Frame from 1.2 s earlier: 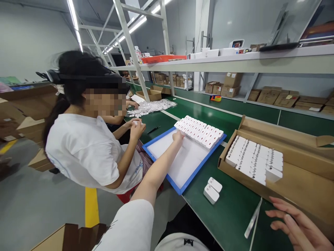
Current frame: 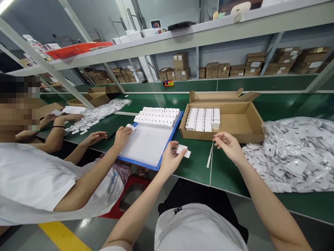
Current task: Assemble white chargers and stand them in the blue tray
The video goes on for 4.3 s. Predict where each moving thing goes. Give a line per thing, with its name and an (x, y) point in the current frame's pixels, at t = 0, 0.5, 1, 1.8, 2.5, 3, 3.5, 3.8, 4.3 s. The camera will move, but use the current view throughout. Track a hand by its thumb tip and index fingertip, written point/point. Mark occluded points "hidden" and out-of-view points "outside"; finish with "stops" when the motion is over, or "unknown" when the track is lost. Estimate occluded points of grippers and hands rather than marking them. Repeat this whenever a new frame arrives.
white charger body: (181, 150) (208, 142) (205, 142) stops
white charger end cap: hidden hidden hidden hidden hidden (239, 154) (218, 149) (205, 145) (202, 144)
left hand: (187, 149)/(181, 143) (201, 132)/(207, 140) (201, 137)/(205, 135) (203, 142)/(208, 140) (204, 140)/(209, 143) (201, 137)/(208, 142) (200, 137)/(210, 144) (200, 136)/(210, 145) (201, 141)/(208, 141)
right hand: (215, 139)/(213, 138) (210, 146)/(207, 133) (209, 148)/(203, 138) (208, 152)/(203, 135) (206, 148)/(206, 138) (236, 155)/(239, 153) unknown

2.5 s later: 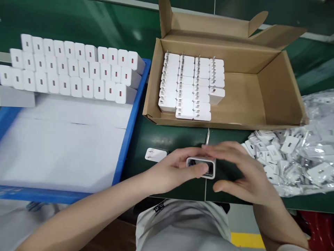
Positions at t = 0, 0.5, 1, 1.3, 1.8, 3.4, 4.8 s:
white charger body: (201, 167) (204, 160) (205, 164) (203, 162) (207, 163) (110, 118) (119, 118)
white charger end cap: hidden (246, 151) (228, 158) (210, 164) (207, 166) (104, 116) (116, 118)
left hand: (213, 165)/(219, 160) (204, 151)/(214, 152) (200, 147)/(215, 153) (199, 146)/(214, 151) (203, 160)/(215, 152) (93, 112)/(107, 115) (119, 111)/(121, 115)
right hand: (216, 178)/(215, 153) (242, 150)/(245, 147) unknown

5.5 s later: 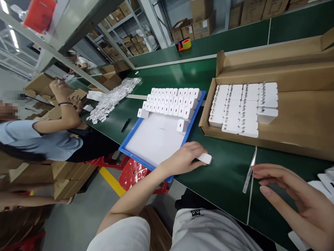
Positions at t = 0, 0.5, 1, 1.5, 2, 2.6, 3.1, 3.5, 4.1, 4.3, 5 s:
white charger body: (205, 158) (253, 179) (246, 176) (243, 170) (245, 177) (242, 181) (244, 184) (246, 178) (248, 180) (248, 181) (241, 178)
left hand: (208, 168)/(211, 156) (255, 160)/(253, 169) (245, 172)/(250, 165) (245, 169)/(243, 159) (247, 168)/(247, 165) (245, 183)/(252, 174) (244, 169)/(256, 178) (244, 167)/(256, 171) (245, 165)/(254, 176) (245, 166)/(254, 176) (246, 182)/(252, 173)

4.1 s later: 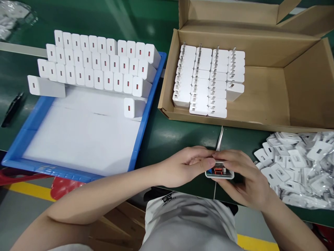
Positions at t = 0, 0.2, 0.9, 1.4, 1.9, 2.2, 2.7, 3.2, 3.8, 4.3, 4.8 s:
white charger body: (219, 169) (220, 172) (212, 168) (206, 148) (206, 155) (208, 160) (205, 159) (213, 157) (211, 156) (210, 160) (108, 114)
white charger end cap: hidden hidden hidden (250, 193) (242, 185) (219, 158) (207, 161) (212, 161) (209, 159) (211, 166) (107, 114)
left hand: (221, 161)/(227, 167) (223, 164)/(228, 168) (220, 178)/(223, 162) (214, 146)/(217, 142) (209, 141)/(219, 146) (206, 141)/(221, 151) (207, 140)/(221, 156) (212, 151)/(220, 148) (206, 151)/(218, 147) (216, 169)/(222, 154) (105, 106)/(117, 110)
right hand: (217, 176)/(217, 164) (220, 178)/(228, 158) (216, 179)/(217, 153) (257, 199)/(249, 188) (244, 187)/(243, 188) (227, 162)/(222, 162) (212, 168)/(207, 165) (222, 162)/(221, 150) (216, 157)/(214, 145) (218, 163)/(216, 148) unknown

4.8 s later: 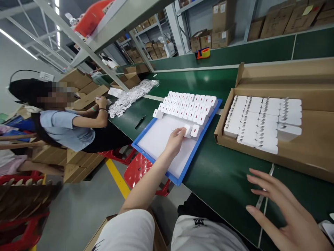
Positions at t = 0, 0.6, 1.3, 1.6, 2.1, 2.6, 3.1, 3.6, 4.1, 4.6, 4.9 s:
white charger body: (187, 130) (189, 129) (193, 126) stops
white charger end cap: (186, 130) (189, 129) (192, 125) stops
bunch of white charger bodies: (290, 121) (290, 121) (290, 121) (290, 121) (290, 121) (292, 121) (297, 121) (303, 127) outside (233, 170) (263, 185)
left hand: (185, 126)/(187, 129) (199, 138)/(193, 129) (196, 133)/(191, 119) (243, 140)/(243, 128) (283, 143)/(273, 121) (295, 138)/(307, 103) (297, 145)/(306, 109) (288, 147)/(308, 119) (279, 160)/outside (213, 182)/(241, 164) (265, 159)/(279, 141)

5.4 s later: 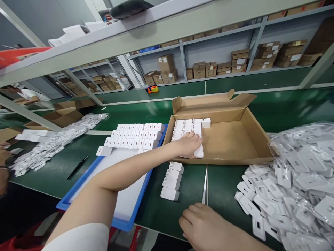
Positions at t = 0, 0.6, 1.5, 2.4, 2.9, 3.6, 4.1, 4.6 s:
bunch of white charger bodies: (198, 147) (198, 148) (198, 148) (196, 155) (196, 155) (194, 178) (190, 197) (190, 194)
left hand: (195, 158)/(204, 140) (196, 159)/(201, 144) (196, 159)/(203, 143) (196, 168)/(200, 154) (193, 166)/(199, 155) (185, 193)/(195, 171) (185, 208)/(194, 191) (191, 202)/(199, 184)
right hand: (187, 231)/(187, 230) (187, 232)/(187, 229) (188, 234)/(187, 232) (193, 231)/(189, 231) (192, 224)/(190, 225) (205, 215)/(196, 218) (221, 195)/(208, 197) (217, 171)/(213, 171)

